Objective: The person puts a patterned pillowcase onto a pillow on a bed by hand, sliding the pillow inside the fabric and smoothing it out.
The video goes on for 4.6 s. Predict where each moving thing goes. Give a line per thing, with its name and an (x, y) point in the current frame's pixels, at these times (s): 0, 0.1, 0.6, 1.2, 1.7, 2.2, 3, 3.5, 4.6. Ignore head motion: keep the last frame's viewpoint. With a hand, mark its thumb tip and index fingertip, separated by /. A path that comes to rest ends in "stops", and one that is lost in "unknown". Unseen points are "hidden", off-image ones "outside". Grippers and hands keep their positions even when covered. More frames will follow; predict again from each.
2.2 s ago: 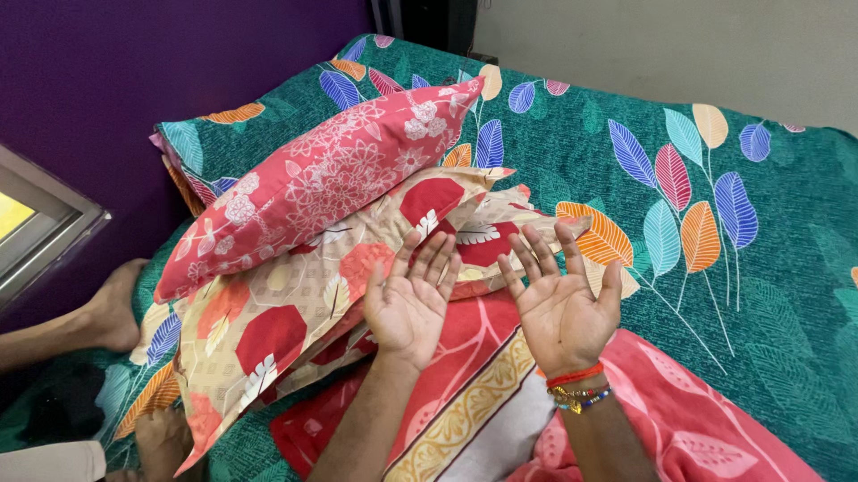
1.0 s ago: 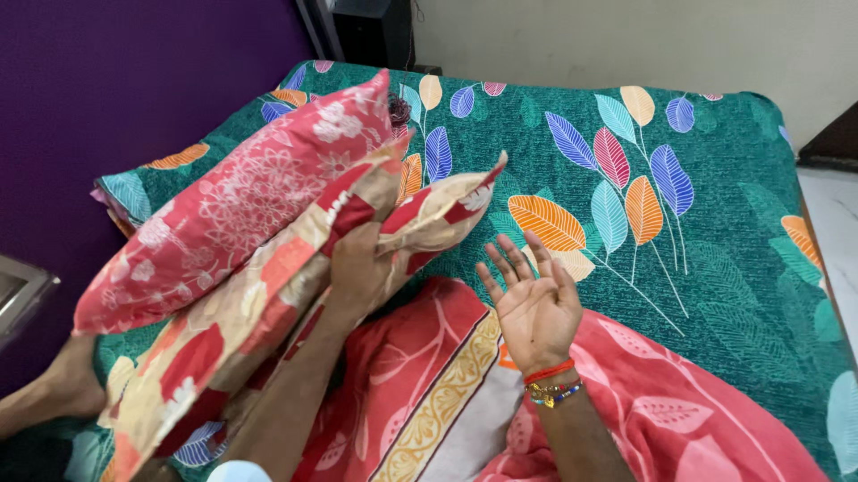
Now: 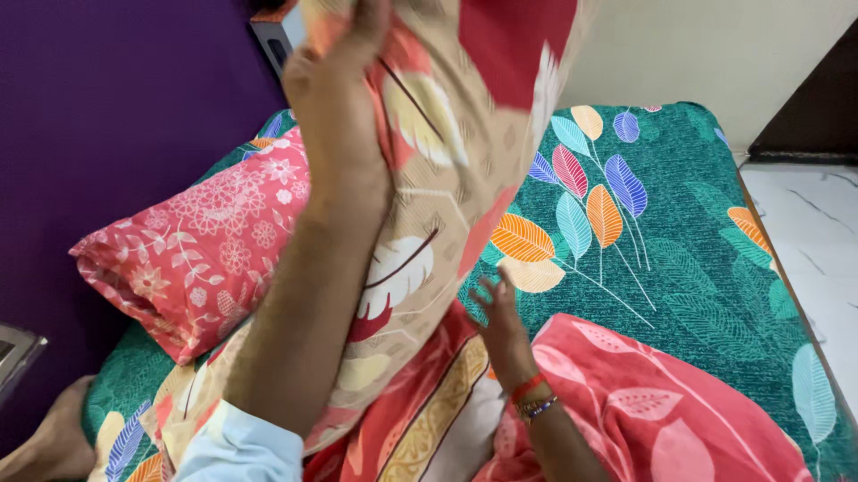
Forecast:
beige patterned pillowcase: (436, 174) (444, 180) (508, 184) (550, 261) (543, 264) (550, 252) (540, 271) (563, 255) (567, 274)
maroon floral pillow: hidden hidden hidden (614, 405) (604, 363) (618, 360) (620, 330) (637, 316) (722, 355)
left hand: (366, 3)/(379, 3) outside (275, 52)/(297, 15) (654, 335)/(605, 257) (580, 290)/(566, 302) (591, 276)/(577, 280) (593, 206)/(584, 213) (637, 440)/(602, 344) (579, 365)/(596, 312)
right hand: (503, 285)/(499, 265) (494, 294)/(470, 279) (682, 281)/(684, 251) (617, 280)/(674, 250) (619, 299)/(654, 256) (613, 308)/(689, 261) (616, 320)/(659, 268) (689, 278)/(672, 259) (742, 358)/(748, 332)

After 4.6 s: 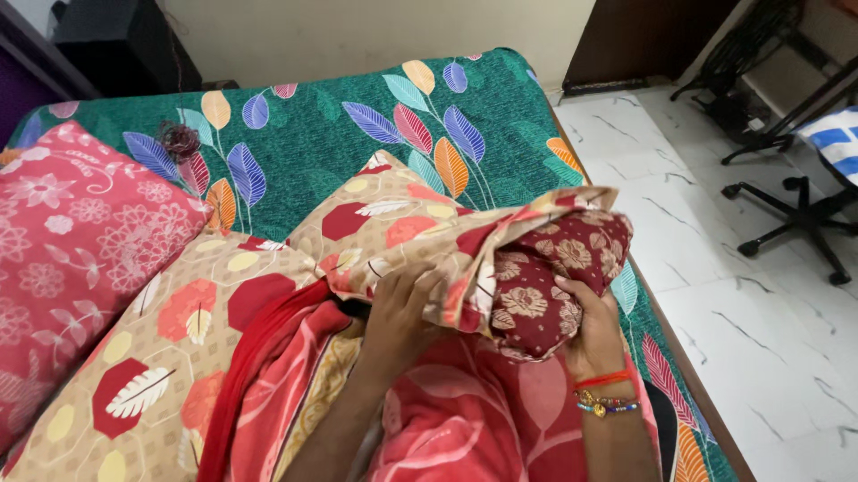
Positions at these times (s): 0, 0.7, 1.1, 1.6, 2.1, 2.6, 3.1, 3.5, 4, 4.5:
beige patterned pillowcase: (409, 241) (438, 232) (441, 205) (374, 241) (365, 226) (360, 221) (349, 219) (364, 224) (342, 237) (322, 246)
maroon floral pillow: (550, 281) (597, 289) (745, 233) (539, 238) (534, 236) (530, 239) (529, 248) (525, 274) (522, 281) (516, 255)
left hand: (439, 325)/(440, 273) (397, 251)/(401, 246) (417, 97)/(427, 93) (481, 267)/(478, 240) (521, 302)/(518, 272) (510, 304)/(500, 280) (452, 282)/(453, 261) (484, 266)/(476, 243) (520, 200)/(511, 188) (431, 177)/(428, 177)
right hand: (562, 281)/(566, 256) (617, 275)/(643, 257) (696, 305)/(684, 280) (534, 300)/(538, 269) (565, 275)/(568, 252) (527, 279)/(552, 264) (566, 276)/(578, 252) (564, 265)/(591, 266) (535, 236)/(547, 249) (545, 233)/(550, 214)

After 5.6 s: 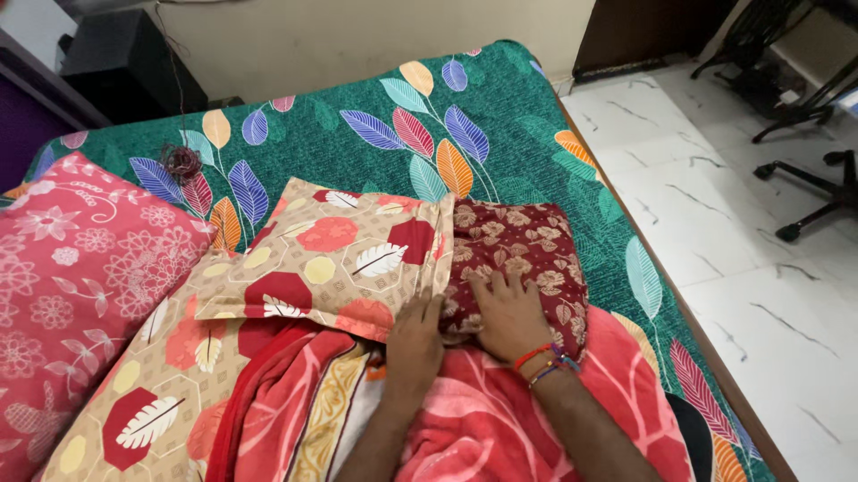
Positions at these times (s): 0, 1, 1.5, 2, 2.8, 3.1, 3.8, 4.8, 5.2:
beige patterned pillowcase: (335, 261) (316, 247) (324, 239) (324, 240) (325, 231) (341, 250) (363, 236) (358, 235) (353, 217)
maroon floral pillow: (513, 274) (490, 277) (486, 281) (494, 279) (493, 278) (489, 291) (550, 265) (535, 267) (515, 261)
left hand: (437, 326)/(439, 296) (386, 306)/(385, 256) (360, 301)/(362, 248) (462, 198)/(462, 189) (398, 196)/(395, 190) (324, 210)/(297, 194) (297, 192)/(299, 214) (405, 296)/(418, 252) (349, 286)/(355, 241)
right hand: (482, 321)/(475, 274) (460, 300)/(453, 283) (474, 315)/(459, 292) (451, 285)/(485, 241) (468, 292)/(495, 280) (556, 265)/(593, 256) (645, 240)/(664, 234) (450, 312)/(443, 258) (478, 294)/(474, 278)

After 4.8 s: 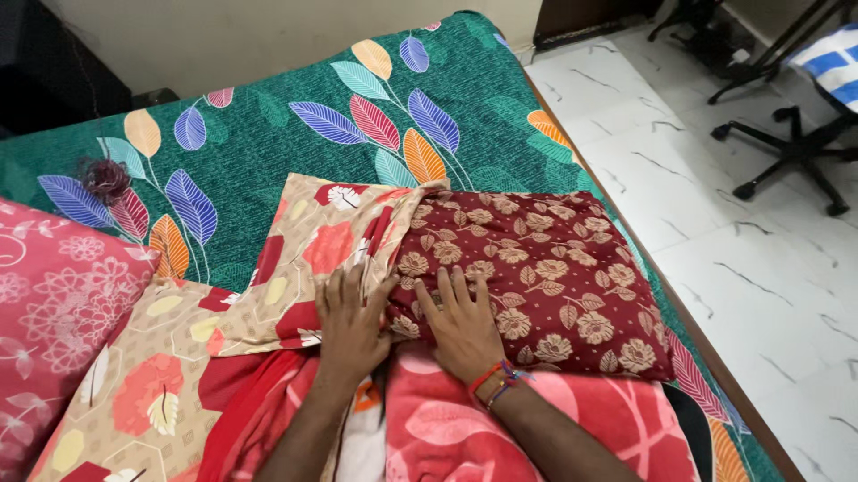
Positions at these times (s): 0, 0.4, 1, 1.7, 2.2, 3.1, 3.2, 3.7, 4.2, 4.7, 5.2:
beige patterned pillowcase: (322, 261) (311, 239) (315, 230) (307, 227) (314, 243) (298, 275) (293, 283) (299, 285) (298, 302) (296, 294) (290, 291)
maroon floral pillow: (526, 278) (504, 275) (519, 264) (514, 264) (503, 266) (516, 257) (513, 255) (515, 262) (498, 256) (511, 267) (501, 263)
left hand: (383, 323)/(393, 274) (318, 317)/(319, 265) (408, 225)/(405, 210) (371, 174)/(368, 174) (311, 230)/(287, 216) (212, 242)/(211, 259) (208, 245)/(203, 260) (371, 209)/(359, 194) (312, 222)/(310, 213) (325, 272)/(298, 245) (257, 365)/(256, 327)
right hand: (437, 337)/(423, 279) (466, 316)/(460, 299) (405, 339)/(406, 278) (410, 347)/(413, 295) (410, 352)/(418, 295) (486, 301)/(471, 269) (489, 305)/(469, 268) (470, 326)/(448, 288) (477, 318)/(456, 287) (478, 318)/(464, 281) (478, 308)/(466, 278)

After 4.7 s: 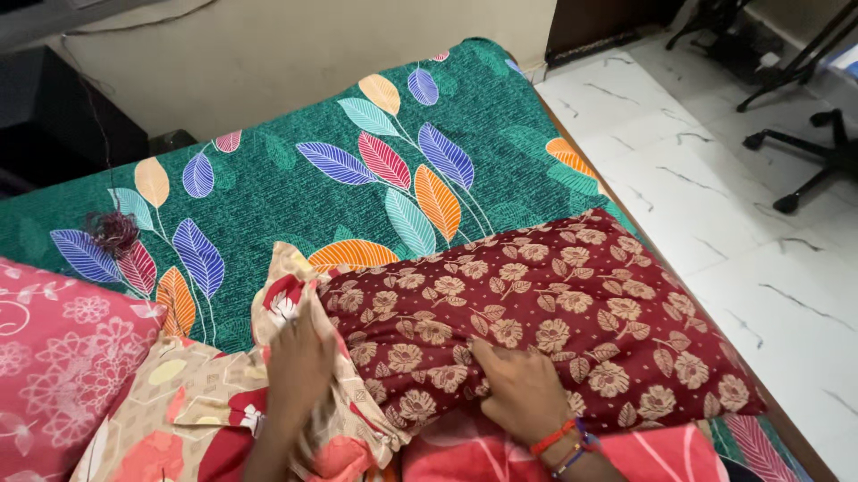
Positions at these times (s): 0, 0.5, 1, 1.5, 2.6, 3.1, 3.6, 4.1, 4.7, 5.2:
beige patterned pillowcase: (302, 368) (297, 358) (280, 366) (268, 378) (227, 390) (233, 382) stops
maroon floral pillow: (530, 328) (519, 324) (516, 323) (507, 330) (496, 354) (484, 356) (487, 350) (464, 258) (470, 256) (470, 235)
left hand: (332, 333)/(304, 306) (264, 440)/(262, 398) (169, 413)/(167, 395) (216, 405)/(202, 357) (288, 363)/(287, 362) (383, 391)/(314, 382) (372, 364)/(322, 331) (364, 298)/(322, 270) (449, 270)/(431, 232) (447, 235)/(431, 201)
right hand: (498, 386)/(479, 346) (496, 375)/(482, 343) (497, 382)/(486, 346) (505, 379)/(498, 350) (527, 396)/(508, 364) (642, 307)/(683, 308) (641, 294)/(664, 296) (606, 290)/(632, 265) (493, 272)/(510, 224) (478, 240)/(495, 198)

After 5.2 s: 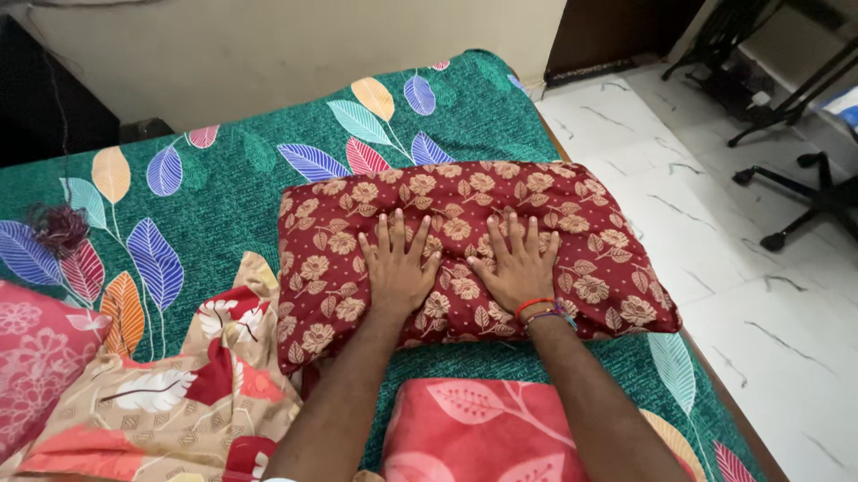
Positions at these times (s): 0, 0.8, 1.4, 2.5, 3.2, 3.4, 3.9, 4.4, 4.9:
maroon floral pillow: (463, 254) (461, 274) (460, 235) (455, 277) (460, 267) (460, 262) (462, 281) (462, 267) (471, 275)
left hand: (438, 253)/(424, 214) (418, 345)/(402, 298) (421, 269)/(404, 233) (369, 350)/(365, 334) (434, 286)/(412, 243) (433, 278)/(412, 235) (432, 336)/(413, 288) (425, 254)/(408, 217) (423, 259)/(405, 230)
right hand: (471, 261)/(493, 216) (461, 343)/(487, 281) (445, 272)/(466, 218) (503, 349)/(504, 327) (450, 300)/(476, 249) (448, 292)/(475, 240) (461, 336)/(482, 286) (425, 248)/(439, 210) (429, 254)/(442, 227)

